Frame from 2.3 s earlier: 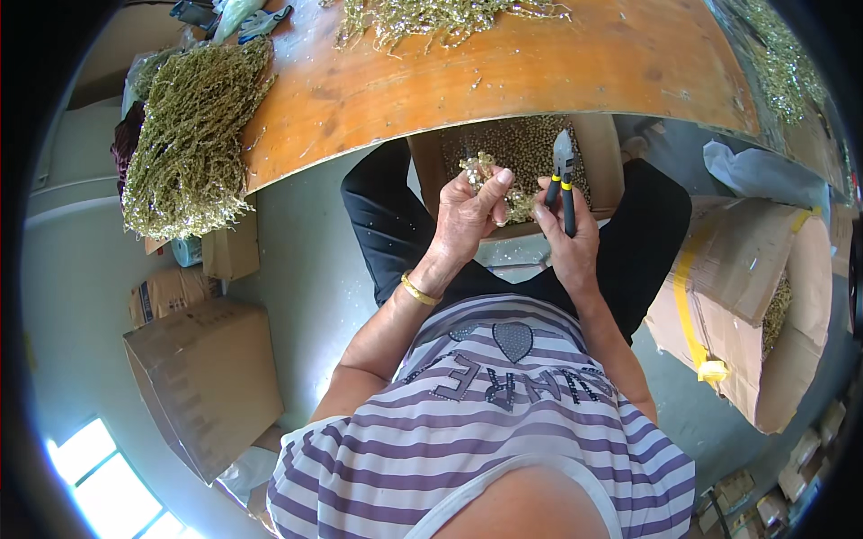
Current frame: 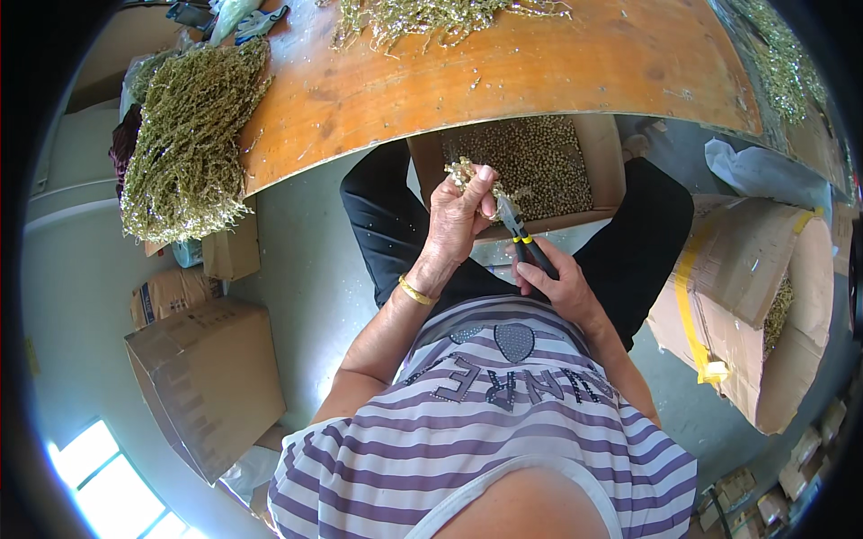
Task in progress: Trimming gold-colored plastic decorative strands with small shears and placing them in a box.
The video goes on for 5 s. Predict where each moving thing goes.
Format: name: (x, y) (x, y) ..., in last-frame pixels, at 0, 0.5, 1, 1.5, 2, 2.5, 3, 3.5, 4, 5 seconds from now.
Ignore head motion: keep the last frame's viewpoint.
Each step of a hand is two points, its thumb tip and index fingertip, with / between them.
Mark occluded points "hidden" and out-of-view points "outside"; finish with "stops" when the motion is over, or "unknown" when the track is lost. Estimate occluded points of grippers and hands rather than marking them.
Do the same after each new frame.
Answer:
black and yellow cutters: (519, 234) (555, 185) (561, 171) (557, 169) (553, 169) (550, 169) (555, 173) (551, 166) (552, 181) (560, 163)
small bunch of gold strands: (480, 183) (484, 179) (499, 198) (505, 197) (505, 189) (508, 191) (503, 187) stops
left hand: (483, 169)/(493, 178) (477, 167)/(494, 180) (480, 170)/(495, 178) (501, 181)/(505, 181) (518, 203)/(520, 184) (506, 181)/(507, 190) (504, 182)/(503, 190) (513, 194)/(508, 195) (499, 179)/(498, 185) (499, 185)/(497, 187)
right hand: (522, 268)/(511, 256) (527, 219)/(542, 183) (534, 208)/(535, 182) (536, 205)/(537, 180) (537, 203)/(533, 183) (534, 206)/(529, 184) (529, 207)/(541, 176) (526, 205)/(528, 182) (532, 207)/(538, 181) (536, 201)/(537, 178)

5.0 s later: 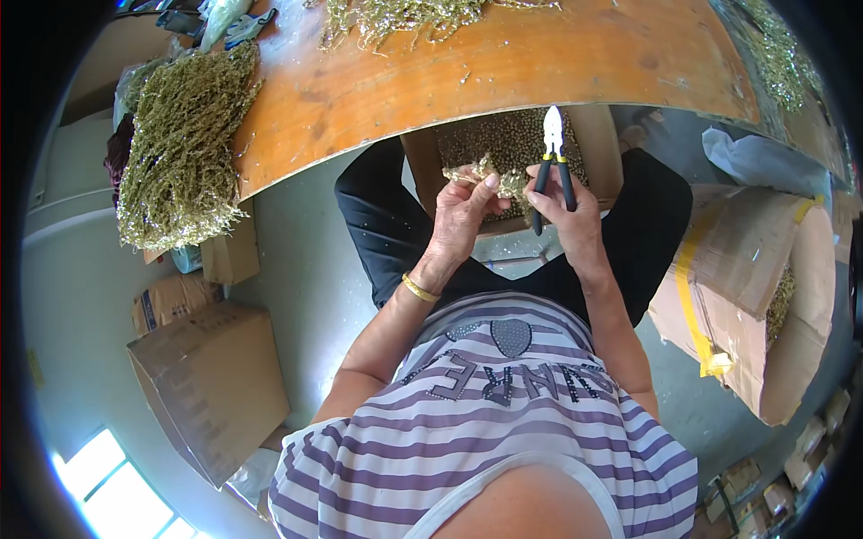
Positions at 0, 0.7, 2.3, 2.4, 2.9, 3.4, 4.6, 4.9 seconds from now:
black and yellow cutters: (554, 155) (575, 157) (574, 162) (557, 163) (555, 156) (584, 155) (515, 235) (516, 232)
small bunch of gold strands: (496, 179) (501, 183) (497, 181) (490, 177) (500, 198) (508, 173) (482, 172) (484, 166)
right hand: (530, 195)/(531, 172) (541, 190)/(549, 162) (531, 198)/(546, 163) (516, 202)/(534, 163) (525, 203)/(526, 166) (547, 189)/(556, 159) (528, 278)/(503, 263) (525, 269)/(505, 260)

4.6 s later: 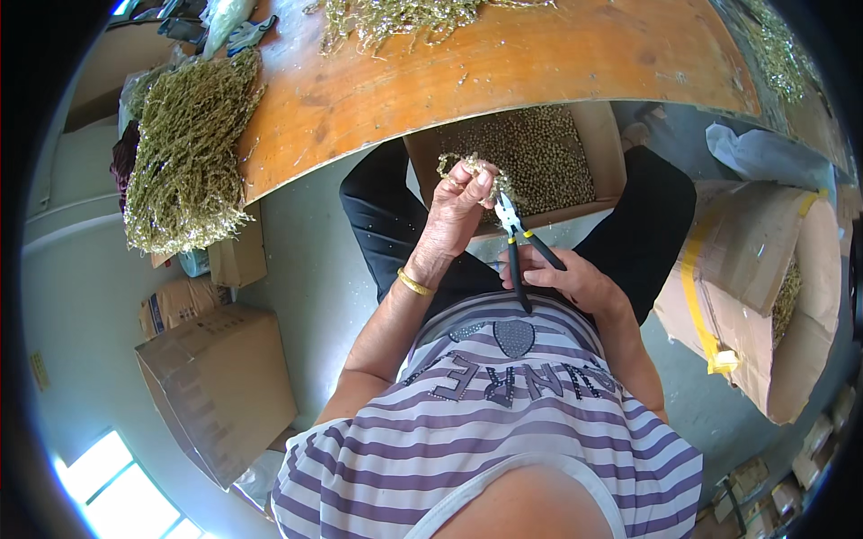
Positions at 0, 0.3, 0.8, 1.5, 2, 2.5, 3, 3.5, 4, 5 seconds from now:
black and yellow cutters: (516, 234) (518, 232) (522, 224) (535, 156) (555, 150) (603, 153) (598, 169) (617, 168) (597, 172) (473, 211)
small bunch of gold strands: (483, 172) (485, 167) (487, 171) (483, 181) (498, 188) (504, 168) (509, 174) (516, 174) (503, 165) (458, 153)
left hand: (484, 177)/(492, 171) (489, 181)/(495, 176) (484, 175)/(491, 171) (480, 179)/(506, 193) (498, 185)/(511, 194) (438, 155)/(461, 154) (462, 164)/(484, 162) (456, 153)/(474, 157) (432, 136)/(457, 140) (391, 134)/(409, 132)
right hand: (530, 277)/(506, 263) (527, 268)/(507, 260) (522, 254)/(514, 250) (527, 182)/(516, 173) (528, 179)/(530, 161) (567, 175)/(568, 156) (572, 190)/(572, 171) (591, 188)/(593, 165) (576, 193)/(573, 177) (480, 252)/(462, 234)

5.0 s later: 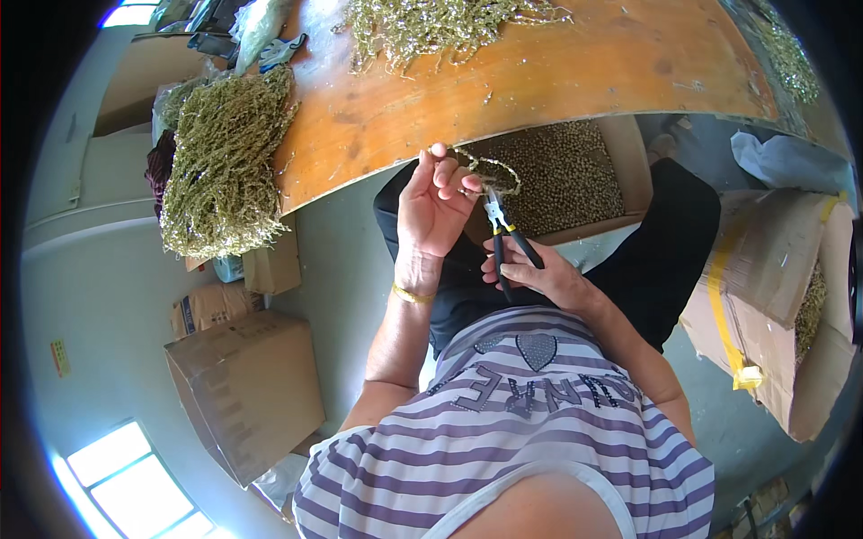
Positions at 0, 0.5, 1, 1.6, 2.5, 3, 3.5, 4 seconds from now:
black and yellow cutters: (502, 226) (543, 236) (569, 183) (589, 180) (548, 110) (576, 89) (566, 56) outside
small bunch of gold strands: (485, 170) (479, 171) (542, 213) (546, 208) (533, 172) (547, 168) (540, 138) (555, 90)
left hand: (422, 152)/(438, 149) (427, 165)/(453, 174) (540, 301)/(549, 297) (533, 191)/(537, 186) (513, 135)/(515, 123) (526, 144)/(528, 134) (548, 142)/(547, 109) (542, 137)/(562, 141)
right hand: (507, 266)/(492, 248) (549, 265)/(538, 258) (553, 203)/(541, 204) (554, 210)/(564, 183) (537, 150)/(543, 111) (556, 139)/(554, 113) (538, 111)/(540, 80) (586, 10)/outside

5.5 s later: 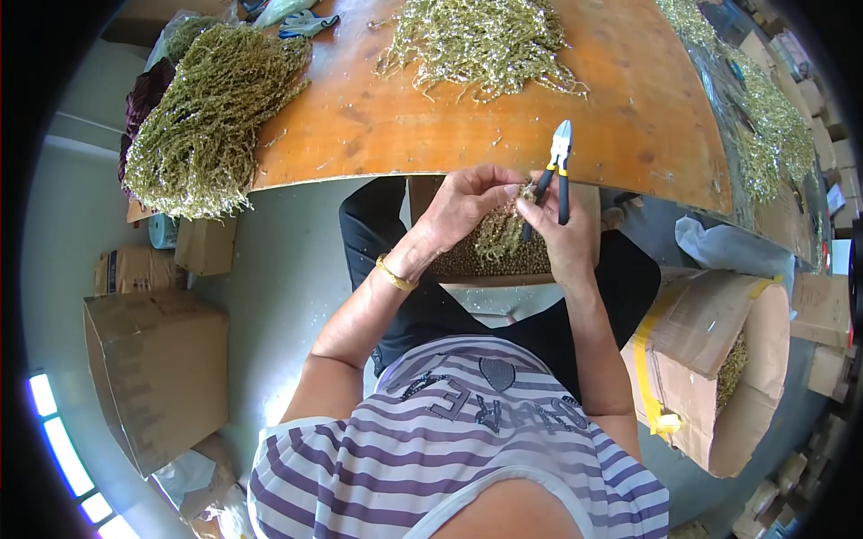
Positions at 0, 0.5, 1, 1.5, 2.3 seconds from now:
black and yellow cutters: (557, 167) (566, 173) (565, 175) (572, 183) (561, 185)
small bunch of gold strands: (506, 226) (501, 237) (513, 233) (515, 234) (503, 249)
left hand: (514, 189)/(522, 184) (514, 201)/(518, 201) (512, 212)/(519, 214) (515, 219)/(516, 221) (500, 223)/(508, 213)
right hand: (524, 203)/(534, 178) (530, 211)/(540, 181) (533, 214)/(538, 184) (530, 216)/(543, 187) (527, 221)/(531, 194)

